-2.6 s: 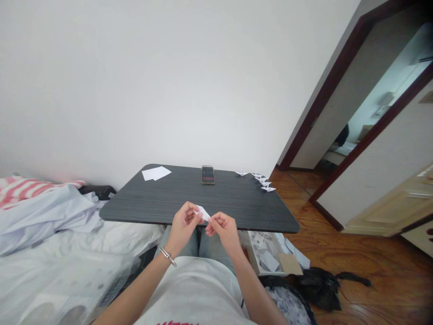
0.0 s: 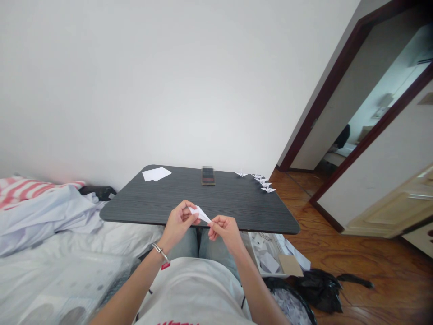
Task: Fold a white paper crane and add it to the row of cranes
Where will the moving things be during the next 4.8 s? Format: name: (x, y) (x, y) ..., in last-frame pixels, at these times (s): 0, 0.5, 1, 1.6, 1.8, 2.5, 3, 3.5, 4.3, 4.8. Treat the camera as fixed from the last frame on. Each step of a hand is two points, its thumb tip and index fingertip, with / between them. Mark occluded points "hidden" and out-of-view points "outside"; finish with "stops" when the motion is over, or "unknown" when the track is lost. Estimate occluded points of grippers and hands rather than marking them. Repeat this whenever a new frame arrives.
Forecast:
partly folded white paper crane: (201, 214) (200, 212) (201, 212) (198, 215) (199, 216) (198, 217) (200, 217) (204, 215) (210, 218) (205, 221)
left hand: (201, 214)/(196, 210) (198, 212)/(193, 208) (200, 213)/(196, 202) (202, 216)/(198, 201) (202, 216)/(200, 203) (201, 215)/(198, 208) (200, 214)/(200, 209) (199, 213)/(200, 211) (208, 222)/(207, 220) (207, 221)/(204, 216)
right hand: (209, 223)/(209, 227) (212, 221)/(209, 224) (210, 220)/(208, 226) (207, 223)/(206, 228) (207, 222)/(208, 228) (207, 222)/(207, 227) (211, 218)/(210, 224) (218, 214)/(220, 212) (214, 216)/(215, 214) (208, 220)/(207, 214)

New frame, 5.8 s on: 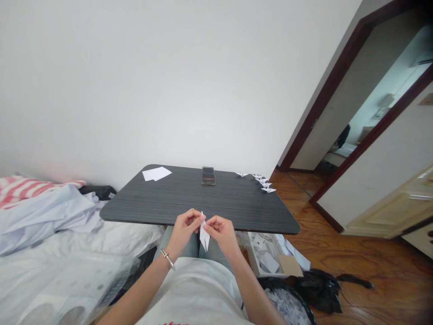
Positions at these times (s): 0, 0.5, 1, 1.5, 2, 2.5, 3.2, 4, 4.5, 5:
partly folded white paper crane: (204, 232) (202, 226) (201, 229) (206, 218) stops
left hand: (206, 217)/(204, 222) (200, 213)/(200, 218) (189, 208)/(195, 214) (194, 210)/(197, 214) (202, 216)/(203, 214) (200, 214)/(200, 215) (201, 215)/(201, 218) (200, 216)/(201, 212) (199, 215)/(199, 217) (200, 215)/(198, 218)
right hand: (204, 226)/(206, 228) (202, 228)/(202, 230) (201, 230)/(202, 233) (209, 221)/(209, 223) (215, 226)/(209, 229) (222, 223)/(215, 221) (209, 219)/(208, 219) (213, 217)/(210, 216) (212, 218)/(212, 219) (210, 220)/(210, 220)

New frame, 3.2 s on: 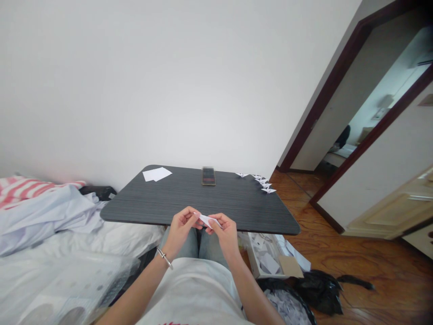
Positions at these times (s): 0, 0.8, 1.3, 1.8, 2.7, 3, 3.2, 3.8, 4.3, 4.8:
left hand: (201, 215)/(201, 218) (200, 216)/(201, 212) (199, 216)/(199, 218) (199, 215)/(198, 218) (205, 221)/(199, 213) (208, 222)/(203, 220) (206, 222)/(204, 220) (206, 224)/(205, 223) stops

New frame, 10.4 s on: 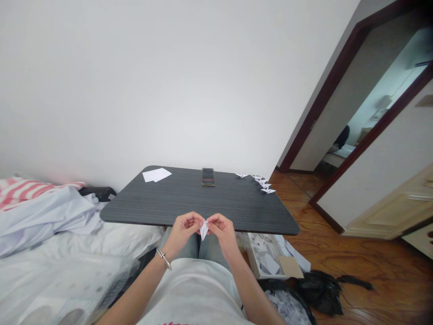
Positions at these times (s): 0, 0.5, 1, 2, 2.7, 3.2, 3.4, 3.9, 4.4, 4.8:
partly folded white paper crane: (204, 228) (204, 229) (204, 228) (203, 227) (203, 224) (205, 222) (206, 221) (206, 223) (208, 224) (206, 219)

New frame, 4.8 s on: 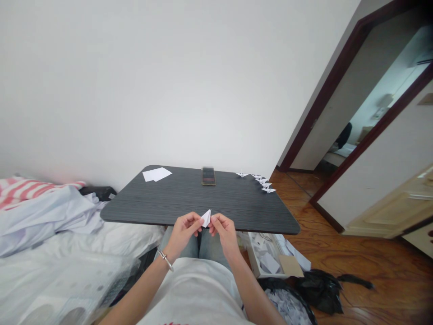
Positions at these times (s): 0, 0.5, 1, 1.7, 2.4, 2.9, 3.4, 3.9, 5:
left hand: (205, 220)/(204, 226) (206, 220)/(204, 226) (206, 221)/(203, 226) (204, 219)/(203, 225) (204, 220)/(204, 221) (205, 221)/(207, 221) (205, 222)/(208, 218) (205, 222)/(205, 219) (204, 223)/(204, 219)

